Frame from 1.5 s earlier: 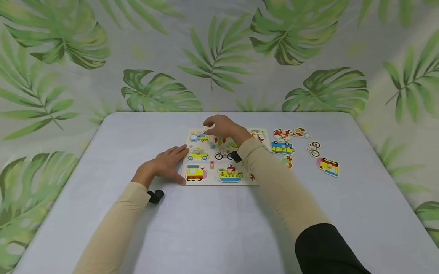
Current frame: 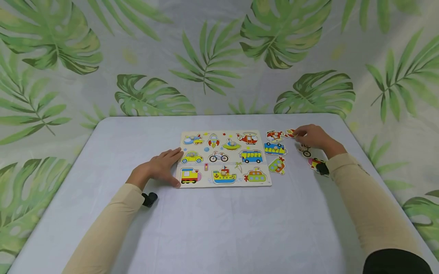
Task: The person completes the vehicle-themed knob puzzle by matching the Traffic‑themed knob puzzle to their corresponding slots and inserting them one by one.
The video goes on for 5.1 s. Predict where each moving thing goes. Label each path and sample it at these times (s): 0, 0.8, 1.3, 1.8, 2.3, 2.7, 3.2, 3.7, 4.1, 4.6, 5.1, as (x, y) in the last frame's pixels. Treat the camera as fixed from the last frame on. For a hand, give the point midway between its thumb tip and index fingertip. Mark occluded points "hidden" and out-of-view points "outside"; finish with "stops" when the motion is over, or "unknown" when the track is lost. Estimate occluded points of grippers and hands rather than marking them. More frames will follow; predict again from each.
rocket puzzle piece: (293, 134) (291, 134) (293, 134) (292, 134) (294, 135) (297, 137) (297, 137) (281, 128) (250, 126) (232, 134) (215, 141)
right hand: (297, 137) (295, 133) (297, 134) (296, 134) (299, 134) (300, 135) (301, 135) (283, 125) (253, 124) (233, 131) (218, 138)

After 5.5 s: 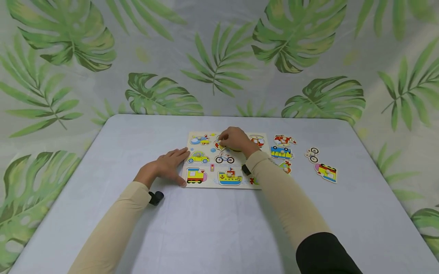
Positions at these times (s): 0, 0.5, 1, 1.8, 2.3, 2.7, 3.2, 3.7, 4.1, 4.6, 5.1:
train puzzle piece: (327, 172) (327, 172) (327, 172) (327, 172) (327, 172) (329, 171) (319, 173) (318, 172) (317, 172) (316, 172) (311, 164)
right hand: (222, 142) (222, 142) (222, 142) (279, 140) (326, 165) (326, 172) (316, 174) (317, 174) (316, 173) (316, 172) (311, 163)

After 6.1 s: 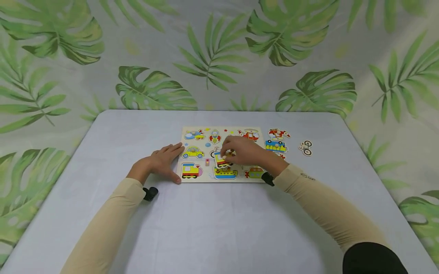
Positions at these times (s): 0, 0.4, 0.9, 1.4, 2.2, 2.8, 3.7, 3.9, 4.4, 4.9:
train puzzle piece: (224, 159) (199, 168) (191, 171) stops
right hand: (226, 160) (202, 166) (193, 169) (193, 170) (192, 170) (229, 158) (280, 164) (280, 164) (281, 164) (283, 166)

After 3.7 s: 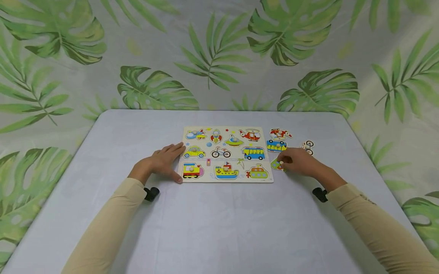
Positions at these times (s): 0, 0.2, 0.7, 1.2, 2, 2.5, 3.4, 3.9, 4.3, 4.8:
submarine puzzle piece: (279, 163) (278, 163) (278, 163) (281, 164) (281, 169) (282, 167) (270, 166) (257, 172) stops
right hand: (282, 164) (282, 164) (283, 164) (285, 166) (282, 168) (283, 166) (272, 166) (258, 171) stops

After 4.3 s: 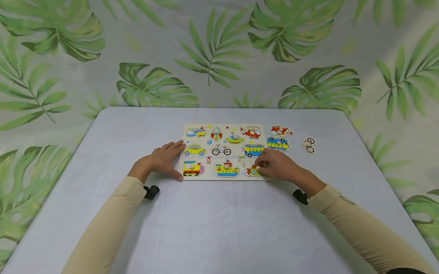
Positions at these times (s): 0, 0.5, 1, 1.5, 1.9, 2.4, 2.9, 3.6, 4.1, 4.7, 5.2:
blue bus puzzle piece: (278, 143) (278, 143) (278, 143) (277, 144) (280, 147) (283, 152) (285, 152) (282, 144) (270, 145) (253, 151) (253, 150)
right hand: (259, 169) (260, 169) (274, 149) (280, 144) (284, 147) (287, 151) (287, 151) (285, 144) (271, 145) (255, 151) (256, 150)

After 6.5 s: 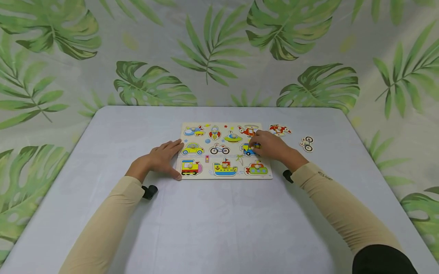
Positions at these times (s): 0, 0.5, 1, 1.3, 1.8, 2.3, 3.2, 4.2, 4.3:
red helicopter puzzle piece: (279, 129) (279, 129) (279, 130) (279, 130) (278, 130) (277, 130) (276, 132) (259, 127) (253, 129)
right hand: (253, 149) (253, 149) (271, 132) (286, 126) (280, 129) (280, 130) (280, 131) (261, 127) (257, 128)

